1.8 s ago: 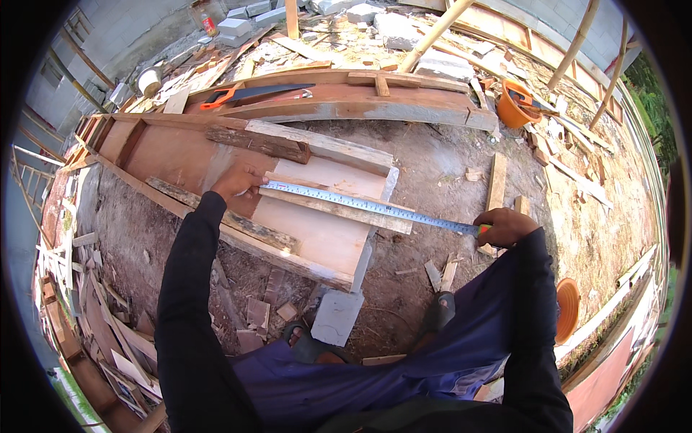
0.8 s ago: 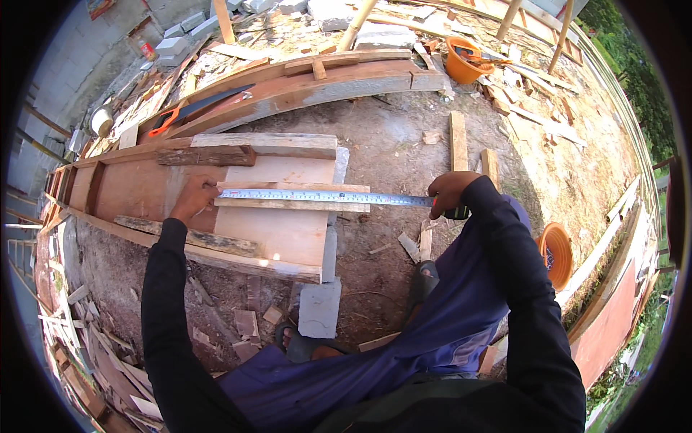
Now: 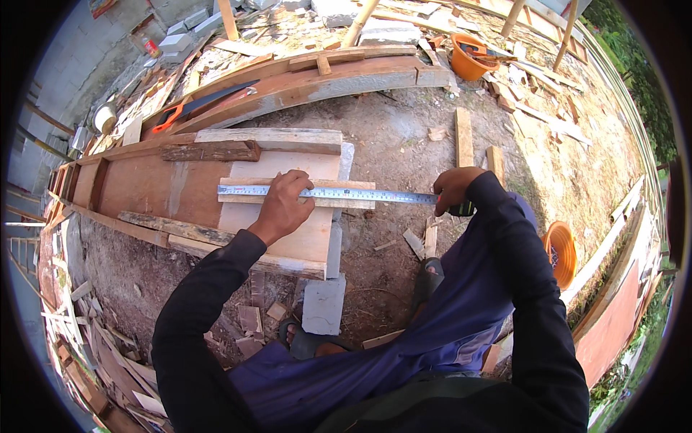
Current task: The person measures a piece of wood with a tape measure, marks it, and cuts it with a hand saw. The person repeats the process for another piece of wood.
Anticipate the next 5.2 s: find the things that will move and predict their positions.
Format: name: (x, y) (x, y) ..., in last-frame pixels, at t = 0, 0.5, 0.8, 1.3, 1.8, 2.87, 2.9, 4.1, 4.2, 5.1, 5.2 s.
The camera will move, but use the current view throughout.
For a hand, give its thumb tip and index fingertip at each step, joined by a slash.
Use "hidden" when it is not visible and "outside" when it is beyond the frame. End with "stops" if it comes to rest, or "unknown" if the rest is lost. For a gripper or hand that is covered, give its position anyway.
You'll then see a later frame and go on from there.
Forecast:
green and black tape measure: (452, 204) (453, 204) (452, 203) (451, 203) (452, 204) (497, 126) (508, 128) (427, 100) (404, 70) (340, 59) (340, 59)
short pale wooden plank: (297, 193) (298, 193) (298, 193) (298, 194) (297, 193) (295, 199) (294, 198) (308, 200) (309, 201) (325, 215) (325, 212)
left hand: (311, 200)/(308, 190) (314, 200)/(311, 192) (314, 200)/(311, 192) (314, 201)/(311, 193) (315, 201)/(311, 193) (308, 209)/(294, 183) (308, 208)/(295, 183) (330, 198)/(322, 176) (331, 199)/(325, 178) (348, 201)/(337, 183) (351, 199)/(339, 180)
right hand: (438, 216)/(444, 201) (440, 214)/(447, 204) (441, 214)/(446, 203) (439, 214)/(446, 201) (440, 216)/(447, 204) (485, 127)/(511, 101) (494, 133)/(517, 113) (420, 112)/(428, 86) (400, 82)/(406, 57) (221, 109)/(225, 102) (212, 112)/(217, 107)

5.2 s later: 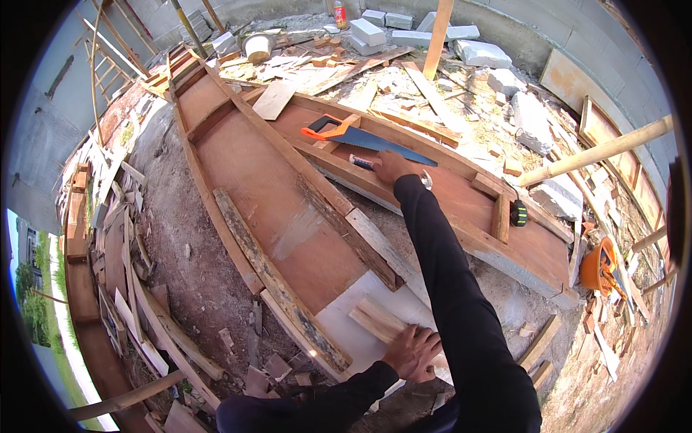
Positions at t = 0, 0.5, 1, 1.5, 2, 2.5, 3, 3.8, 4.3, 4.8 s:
short pale wooden plank: (402, 339) (398, 334) (415, 338) (413, 336) (413, 344) (414, 342) (413, 340) (422, 347) (430, 352) (427, 351)
hand saw with orange handle: (363, 139) (363, 139) (409, 149) (569, 276) (521, 413) (474, 379) (477, 377) (503, 389) (502, 395) (496, 389)
left hand: (431, 366)/(436, 345) (425, 362)/(429, 339) (433, 365)/(436, 342) (434, 363)/(437, 339) (426, 360)/(428, 341) (424, 357)/(426, 339) (423, 355)/(425, 337) (432, 365)/(436, 343) stops
right hand: (370, 165)/(377, 159) (354, 151)/(366, 145) (419, 142)/(415, 133) (583, 313)/(585, 298) (500, 413)/(500, 413) (428, 424)/(441, 426) (421, 428)/(426, 431) outside outside (477, 425)/(475, 427)

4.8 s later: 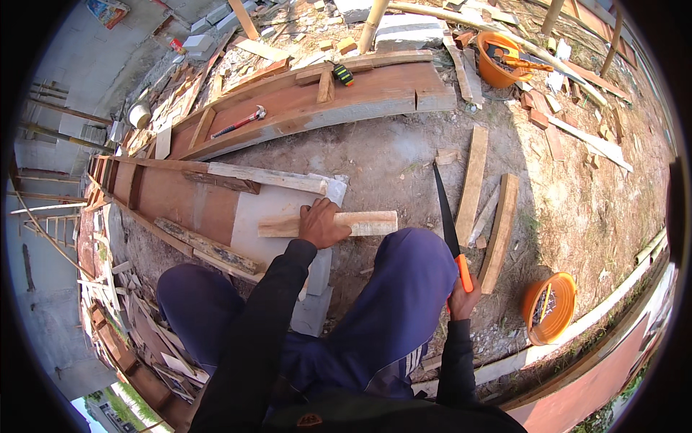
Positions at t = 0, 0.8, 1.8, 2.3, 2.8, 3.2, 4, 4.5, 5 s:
short pale wooden plank: (329, 224) (340, 225) stops
hand saw with orange handle: (450, 229) (475, 222) (454, 212) (459, 224) (420, 266) (369, 248) (361, 255) (360, 251) (355, 255)
left hand: (345, 231)/(336, 215) (354, 232)/(343, 215) (352, 235)/(345, 219) (349, 233)/(343, 217) (351, 227)/(346, 212) (352, 222)/(348, 205) (351, 221)/(347, 207) (351, 215)/(349, 209) (350, 210)/(347, 209)
right hand: (458, 278)/(459, 282) (496, 250)/(493, 255) (468, 232)/(467, 240) (468, 238)/(468, 240) (409, 315)/(419, 299) (369, 296)/(380, 277) (361, 300)/(370, 281) (360, 301)/(370, 283) (352, 305)/(365, 286)

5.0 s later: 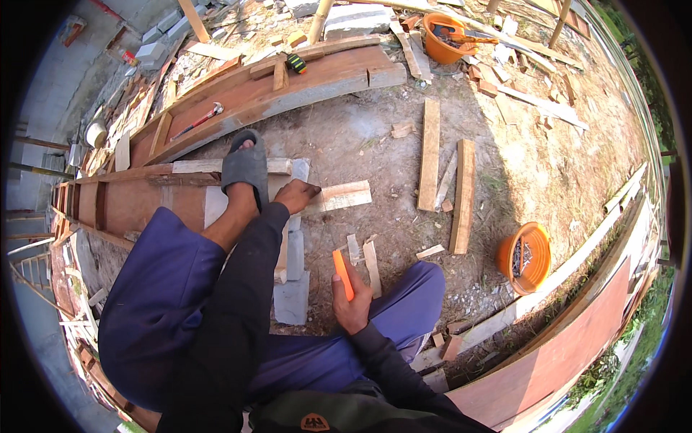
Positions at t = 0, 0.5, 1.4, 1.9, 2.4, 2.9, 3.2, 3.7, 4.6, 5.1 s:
green and black tape measure: (296, 64) (296, 64) (296, 64) (296, 64) (296, 64) (296, 64) (301, 66) (287, 66) (331, 68) (458, 204)
hand saw with orange handle: (330, 227) (332, 233) (334, 233) (330, 214) (335, 223) (411, 179) (401, 186) stops
left hand: (316, 190)/(314, 191) (318, 189)/(316, 191) (317, 189)/(315, 190) (316, 186)/(314, 186) (315, 189)/(313, 191) (311, 110)/(309, 106) (301, 72)/(300, 60) (295, 72)/(294, 62) (339, 62)/(339, 59) (437, 180)/(441, 185)
right hand: (336, 278)/(344, 257) (337, 286)/(346, 265) (338, 280)/(346, 260) (340, 268)/(346, 250) (349, 271)/(355, 253) (394, 220)/(410, 208) (485, 158)/(412, 131) (517, 101)/(494, 60) (610, 282)/(574, 265) (436, 228)/(493, 202)

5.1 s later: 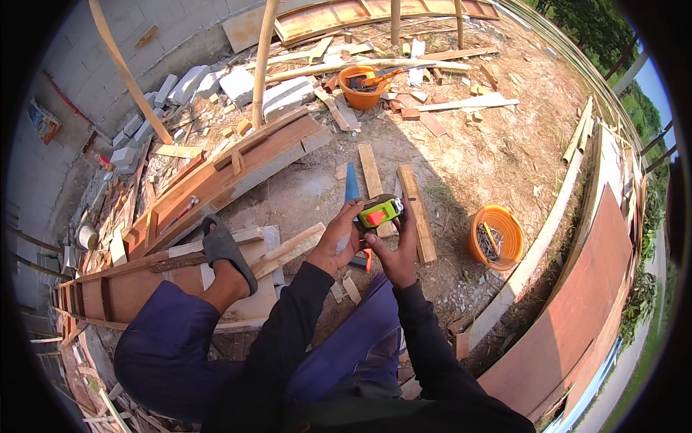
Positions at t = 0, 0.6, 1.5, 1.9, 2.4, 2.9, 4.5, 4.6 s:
green and black tape measure: (379, 211) (346, 285) (424, 252) (413, 238) (377, 259) (344, 265) (341, 253) (341, 252)
left hand: (360, 201)/(367, 204) (343, 273)/(345, 275) (300, 244)/(285, 238) (285, 257)/(290, 262) (282, 259)/(278, 256) (289, 260)/(284, 258) (288, 271)/(286, 266) (288, 270)/(287, 266)
right hand: (369, 234)/(409, 198) (342, 292)/(342, 271) (419, 258)/(419, 248) (407, 243)/(408, 234) (375, 266)/(374, 257) (337, 270)/(340, 267) (333, 257)/(340, 252) (334, 257)/(340, 252)

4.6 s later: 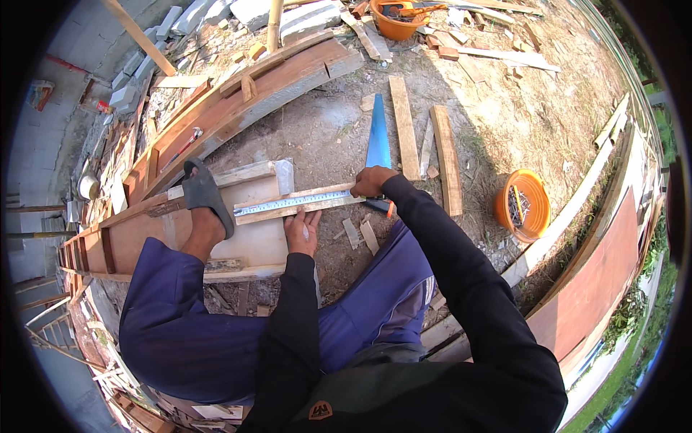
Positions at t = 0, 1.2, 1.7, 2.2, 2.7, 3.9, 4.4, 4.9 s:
left hand: (301, 207)/(299, 202) (299, 205)/(298, 201) (301, 205)/(299, 200) (298, 207)/(296, 201) (294, 204)/(295, 199) (315, 202)/(304, 199) stops

